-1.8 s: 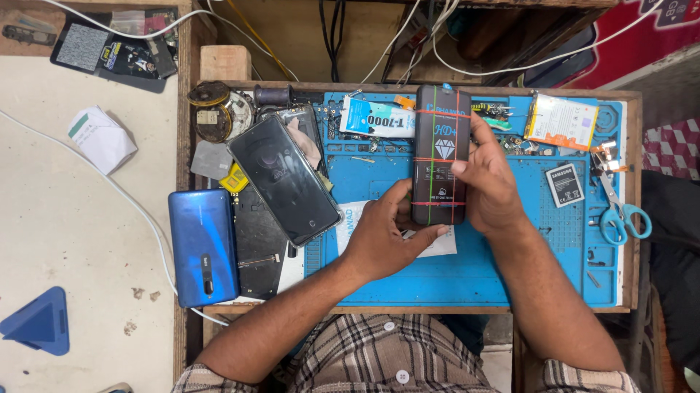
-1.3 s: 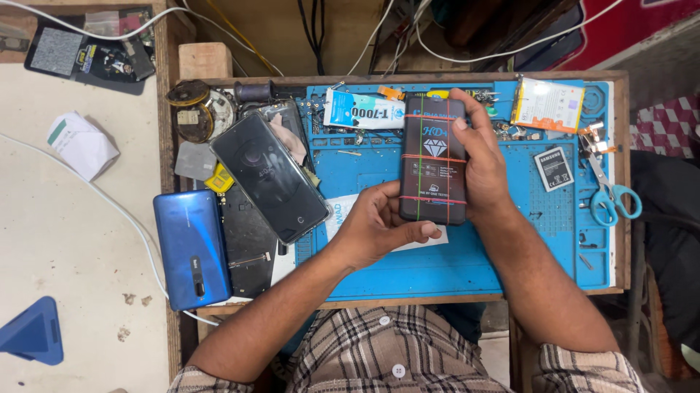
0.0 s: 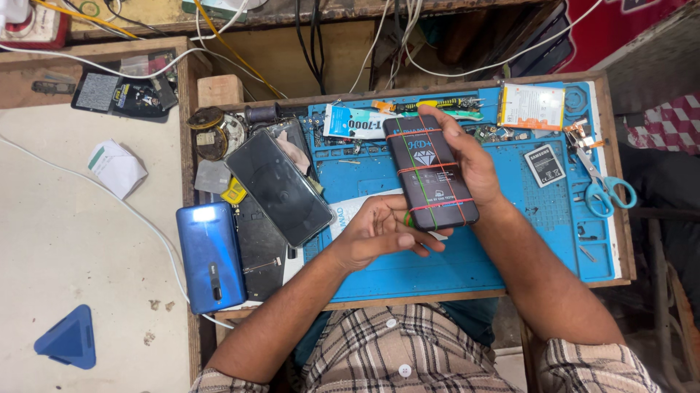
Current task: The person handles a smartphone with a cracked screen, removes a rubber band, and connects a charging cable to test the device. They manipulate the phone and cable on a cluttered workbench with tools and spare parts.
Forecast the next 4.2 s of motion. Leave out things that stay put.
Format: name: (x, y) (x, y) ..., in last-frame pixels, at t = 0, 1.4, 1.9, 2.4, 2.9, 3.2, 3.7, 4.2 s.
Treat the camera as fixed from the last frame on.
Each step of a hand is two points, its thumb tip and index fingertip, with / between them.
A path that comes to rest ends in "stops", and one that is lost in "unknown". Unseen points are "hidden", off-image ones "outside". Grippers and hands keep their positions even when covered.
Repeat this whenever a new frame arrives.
black smartphone wrapped in rubber bands: (431, 172) (439, 156) (443, 157) (440, 157) (424, 140) stops
green rubber band: (408, 218) (402, 211) (400, 212) (399, 211) (389, 199) stops
left hand: (412, 243)/(439, 212) (419, 226)/(426, 192) (416, 225)/(423, 195) (416, 224)/(422, 191) (410, 212)/(412, 181) stops
right hand: (450, 126)/(420, 109) (462, 152)/(472, 82) (445, 158)/(482, 85) (441, 157)/(475, 82) (408, 187)/(460, 73) (424, 156)/(460, 75) (434, 178)/(459, 77) (443, 178)/(461, 77)

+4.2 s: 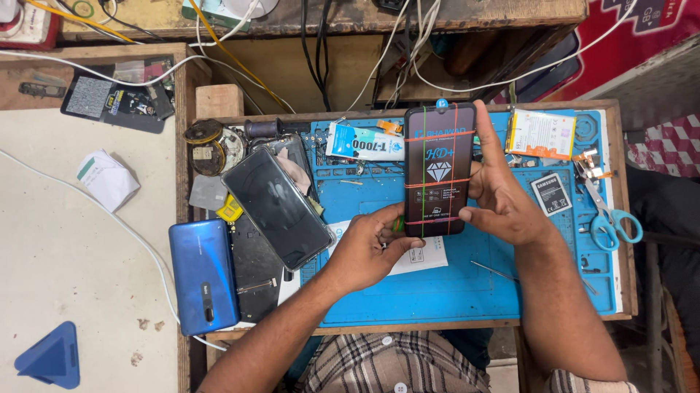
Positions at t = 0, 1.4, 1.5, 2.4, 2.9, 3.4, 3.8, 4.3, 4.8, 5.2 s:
black smartphone wrapped in rubber bands: (437, 170) (465, 193) (473, 194) (539, 187) (533, 191) (504, 205) (465, 196) (436, 191) (428, 196) (424, 197)
green rubber band: (397, 225) (407, 236) (406, 241) (412, 223) (412, 224) (397, 225) (393, 211) (376, 210) (367, 203) (368, 200)
left hand: (419, 244)/(425, 208) (425, 261)/(436, 223) (427, 261)/(434, 230) (434, 259)/(432, 241) (434, 263)/(431, 243) (409, 256)/(410, 243) (411, 232)/(410, 231) (390, 217)/(389, 212) (377, 212)/(374, 211) (371, 210)/(373, 211)
right hand: (458, 213)/(483, 106) (547, 223)/(472, 154) (560, 214)/(464, 166) (631, 208)/(528, 164) (625, 211)/(519, 163) (586, 215)/(497, 174) (513, 192)/(471, 173) (453, 197)/(448, 170) (440, 202)/(440, 175) (437, 203)/(440, 176)

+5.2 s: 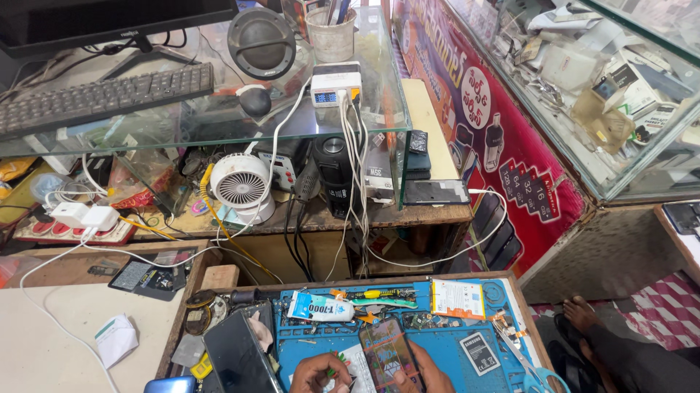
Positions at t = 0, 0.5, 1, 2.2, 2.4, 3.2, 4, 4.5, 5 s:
black smartphone wrapped in rubber bands: (390, 359) (399, 362) (399, 350) (372, 351) (349, 350) (322, 322) (332, 323) (332, 319) (311, 308)
white charging cable: hidden hidden hidden hidden hidden hidden (366, 229) (362, 227) (381, 215)
left hand: (340, 375)/(342, 376) (345, 384)/(343, 380) (382, 351)/(396, 332) (330, 326)/(381, 315) (301, 327)/(357, 306) (278, 299)/(336, 279) (294, 299)/(341, 285) (293, 294)/(339, 281) (276, 296)/(323, 273)
right hand: (399, 364)/(406, 339) (412, 365)/(420, 331) (418, 347)/(427, 316) (418, 369)/(434, 324) (421, 386)/(429, 339) (338, 249)/(341, 241) (367, 239)/(373, 234) (357, 234)/(360, 225) (391, 223)/(388, 222)

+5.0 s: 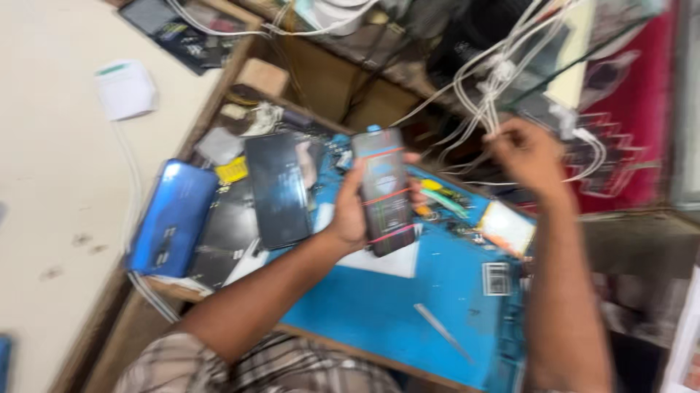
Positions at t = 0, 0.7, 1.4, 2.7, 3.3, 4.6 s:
black smartphone wrapped in rubber bands: (384, 191) (428, 186) (427, 154) (432, 127) (390, 113) (367, 113)
white charging cable: (490, 126) (465, 139) (450, 121) (466, 122) (607, 183) (486, 202)
left hand: (355, 159)/(412, 159) (405, 152)/(460, 155) (389, 105)/(471, 118) (400, 59)/(485, 91) (359, 53)/(424, 80) (354, 67)/(388, 91)
right hand: (495, 141)/(491, 138) (473, 135)/(461, 127) (473, 193)/(477, 178) (451, 184)/(454, 176) outside (589, 305)/(592, 291)

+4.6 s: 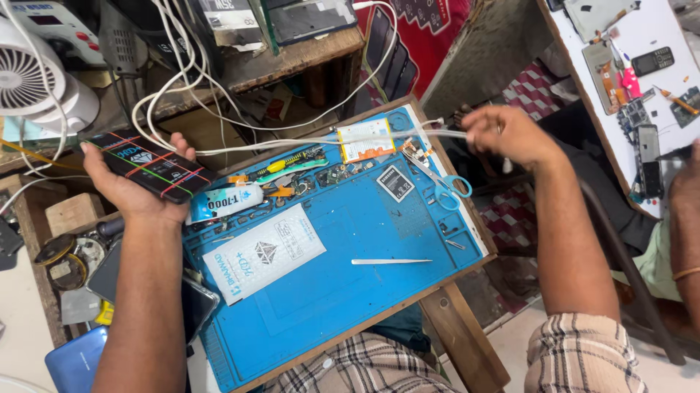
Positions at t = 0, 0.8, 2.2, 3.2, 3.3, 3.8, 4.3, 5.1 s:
black smartphone wrapped in rubber bands: (148, 166) (136, 171) (130, 194) (78, 233) (81, 232) (72, 238) (191, 194) (210, 211)
white charging cable: (317, 140) (328, 137) (253, 113) (277, 139) (274, 139) (274, 145) (311, 131) (308, 132)
left hand: (79, 146)/(146, 130) (68, 145)/(141, 144) (17, 216)/(84, 136) outside/(60, 169) outside/(68, 173) outside/(60, 170) (105, 214)/(207, 139) (134, 228)/(243, 174)
right hand: (469, 137)/(465, 124) (526, 115)/(539, 111) (244, 231)/(249, 214) (243, 252)/(254, 240) (241, 252)/(253, 242) (244, 258)/(249, 230) (297, 238)/(298, 239) (295, 256)/(295, 245)

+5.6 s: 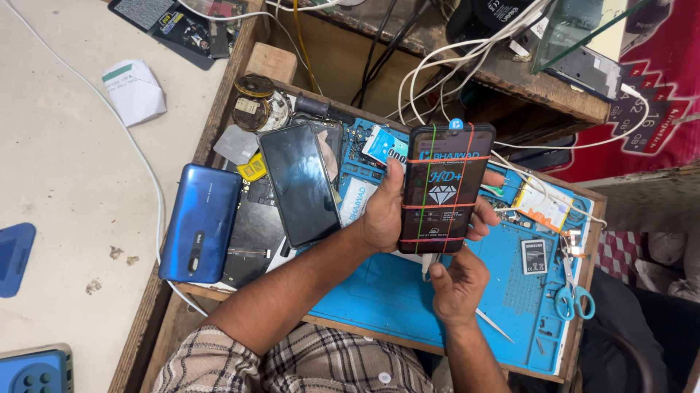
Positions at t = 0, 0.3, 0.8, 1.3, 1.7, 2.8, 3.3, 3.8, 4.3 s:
black smartphone wrapped in rubber bands: (444, 189) (443, 187) (423, 162) (423, 162) (425, 156) (421, 181) (429, 218) (430, 233) (435, 231)
white charging cable: (520, 171) (516, 170) (508, 200) (513, 198) (527, 201) (499, 232) stops
small thin metal tool: (540, 346) (540, 346) (540, 346) (540, 346) (540, 346) hidden (555, 346) (501, 284) (458, 260)
left hand: (383, 157)/(488, 181) (385, 157)/(485, 174) (375, 140)/(462, 146) (377, 136)/(445, 143) (387, 132)/(450, 149) (374, 125)/(446, 164) (411, 164)/(466, 203) (405, 180)/(451, 221) (406, 181)/(448, 219)
right hand: (434, 263)/(434, 243) (425, 258)/(437, 247) (429, 236)/(444, 236) (429, 237)/(442, 239) (438, 254)/(458, 249) (538, 347)/(544, 338) (559, 347)/(562, 340) (505, 288)/(522, 287) (465, 262)/(473, 261)

